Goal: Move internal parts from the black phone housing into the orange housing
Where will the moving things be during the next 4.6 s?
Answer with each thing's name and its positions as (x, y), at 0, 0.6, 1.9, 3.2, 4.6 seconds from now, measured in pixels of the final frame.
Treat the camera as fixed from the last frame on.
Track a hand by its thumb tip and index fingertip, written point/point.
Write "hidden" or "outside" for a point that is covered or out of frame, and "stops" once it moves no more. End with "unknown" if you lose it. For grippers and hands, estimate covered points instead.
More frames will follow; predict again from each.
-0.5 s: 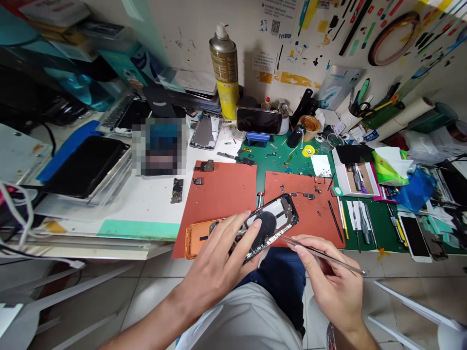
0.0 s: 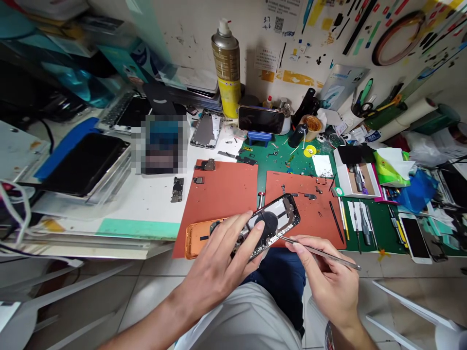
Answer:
black phone housing: (267, 225) (255, 227) (134, 213) stops
orange phone housing: (209, 235) (209, 235) (224, 237) (223, 234) (207, 245)
metal tweezers: (321, 253) (323, 246) (266, 238) (253, 216) (247, 226)
left hand: (256, 248)/(262, 224) (242, 246)/(242, 224) (213, 261)/(212, 225) (203, 255)/(202, 220) (212, 187)/(218, 205)
right hand: (298, 250)/(294, 245) (298, 242)/(298, 239) (252, 241)/(252, 239) (238, 218)/(241, 216) (236, 229)/(232, 227)

